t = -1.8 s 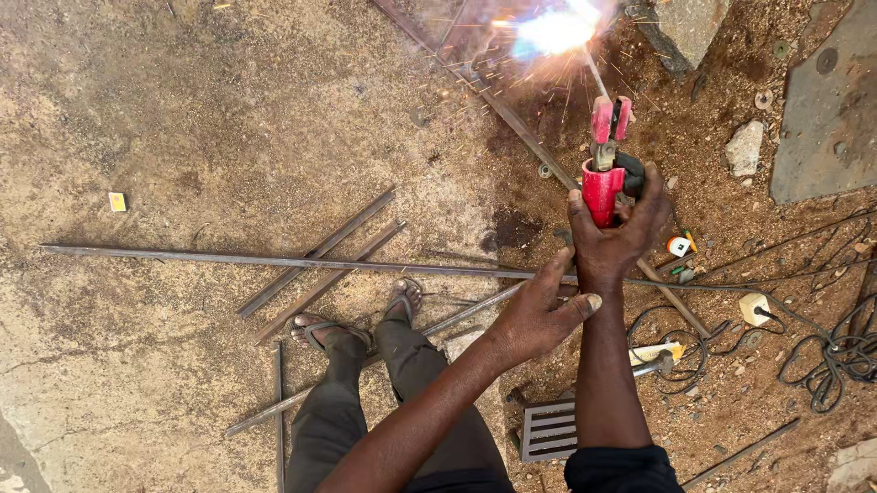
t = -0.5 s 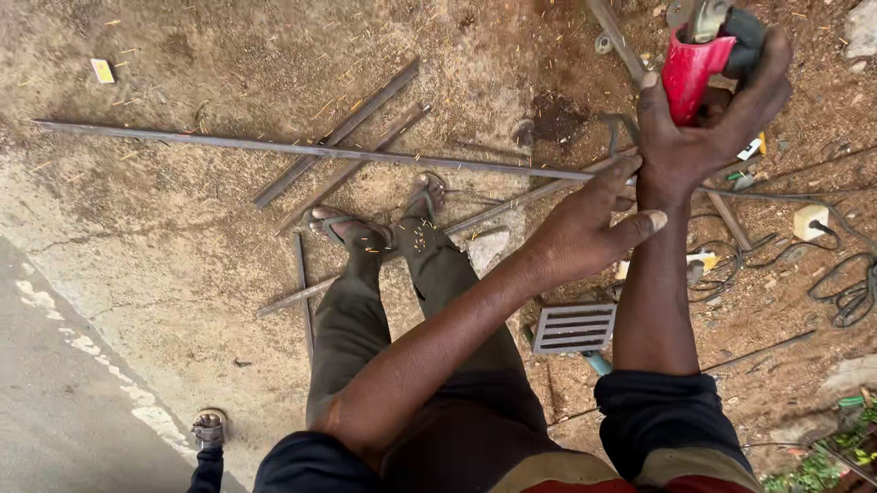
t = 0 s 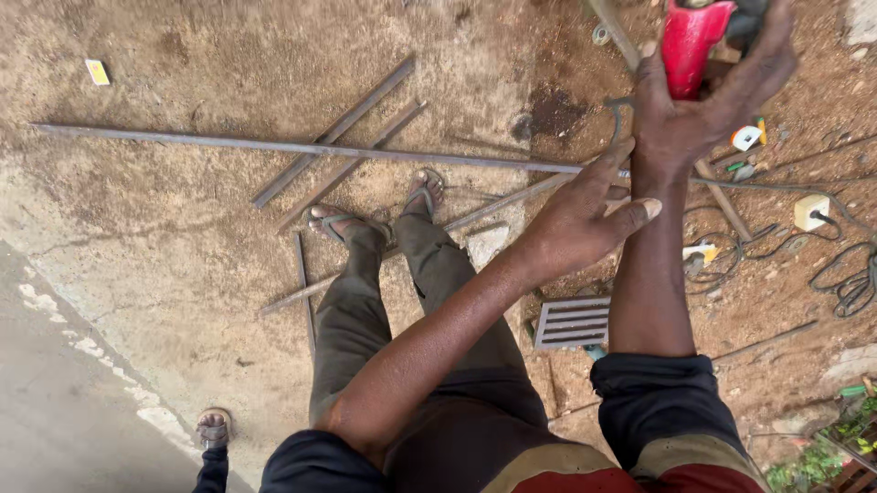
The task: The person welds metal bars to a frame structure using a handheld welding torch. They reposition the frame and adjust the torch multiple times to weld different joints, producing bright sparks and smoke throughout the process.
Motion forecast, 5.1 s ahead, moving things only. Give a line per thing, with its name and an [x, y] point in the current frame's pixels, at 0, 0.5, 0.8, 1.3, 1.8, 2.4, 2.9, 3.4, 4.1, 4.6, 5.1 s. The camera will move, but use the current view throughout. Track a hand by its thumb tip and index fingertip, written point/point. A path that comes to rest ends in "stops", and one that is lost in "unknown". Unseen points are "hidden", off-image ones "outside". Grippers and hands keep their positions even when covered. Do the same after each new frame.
red welding electrode holder: [693, 30] [682, 31] [684, 37] [688, 36] [690, 35] [692, 41] [692, 33] [690, 19] [690, 5] [673, 46] [684, 14]
left hand: [653, 212]/[620, 143] [651, 210]/[618, 151] [652, 211]/[622, 150] [655, 212]/[623, 150] [657, 211]/[624, 148] [657, 212]/[622, 151] [653, 212]/[624, 150] [654, 207]/[625, 144] [655, 194]/[627, 131] [644, 217]/[618, 153] [642, 211]/[613, 147]
right hand: [659, 68]/[769, 17] [645, 58]/[762, 13] [646, 62]/[764, 17] [647, 65]/[771, 17] [652, 61]/[774, 12] [653, 65]/[776, 17] [649, 62]/[774, 16] [649, 49]/outside [656, 45]/outside [648, 78]/[752, 29] [661, 43]/outside

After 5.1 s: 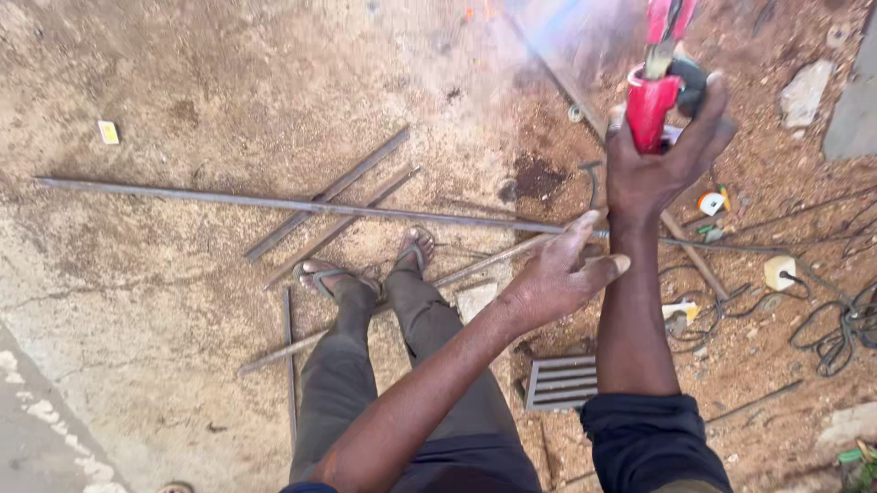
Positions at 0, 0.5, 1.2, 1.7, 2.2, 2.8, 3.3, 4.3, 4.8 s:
red welding electrode holder: [652, 90] [649, 86] [643, 80] [647, 108] [643, 102] stops
left hand: [628, 259]/[597, 201] [625, 257]/[599, 200] [625, 263]/[597, 208] [618, 275]/[595, 219] [622, 264]/[596, 211] [619, 256]/[597, 202] [622, 258]/[592, 208] stops
right hand: [634, 113]/[720, 77] [620, 113]/[714, 73] [624, 122]/[705, 80] [622, 129]/[712, 103] [616, 122]/[706, 89] stops

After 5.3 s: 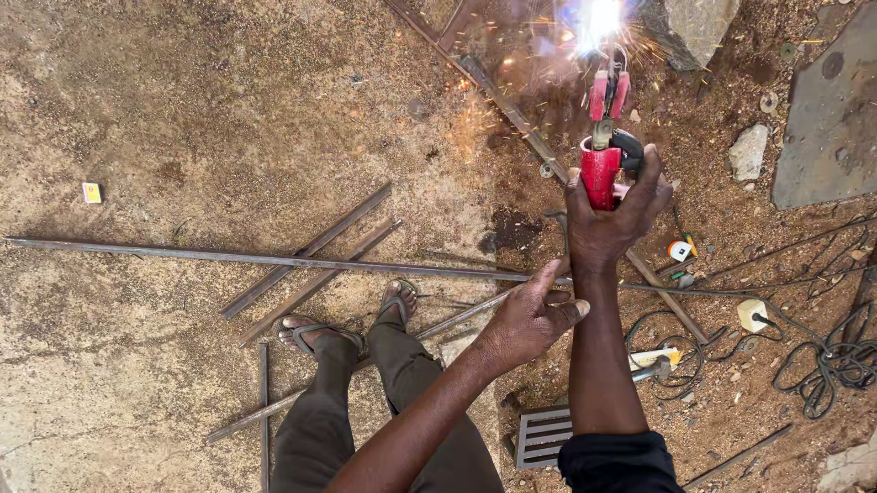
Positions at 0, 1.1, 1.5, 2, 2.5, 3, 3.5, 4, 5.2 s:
red welding electrode holder: [600, 157] [601, 152] [597, 149] [598, 149] [597, 148] [615, 171] [617, 175] [624, 176] [586, 180]
left hand: [589, 309]/[565, 257] [534, 334]/[519, 288] [532, 333]/[516, 285] [528, 326]/[517, 281] [526, 331]/[516, 285] [526, 324]/[511, 278] [562, 321]/[542, 270] [546, 336]/[533, 286] [502, 350]/[496, 304]
right hand: [578, 181]/[652, 153] [582, 170]/[649, 149] [578, 174]/[645, 143] [580, 166]/[649, 139] [577, 170]/[647, 141] [590, 192]/[665, 179] [588, 182]/[666, 180] [586, 187]/[671, 180] [563, 188]/[633, 177]

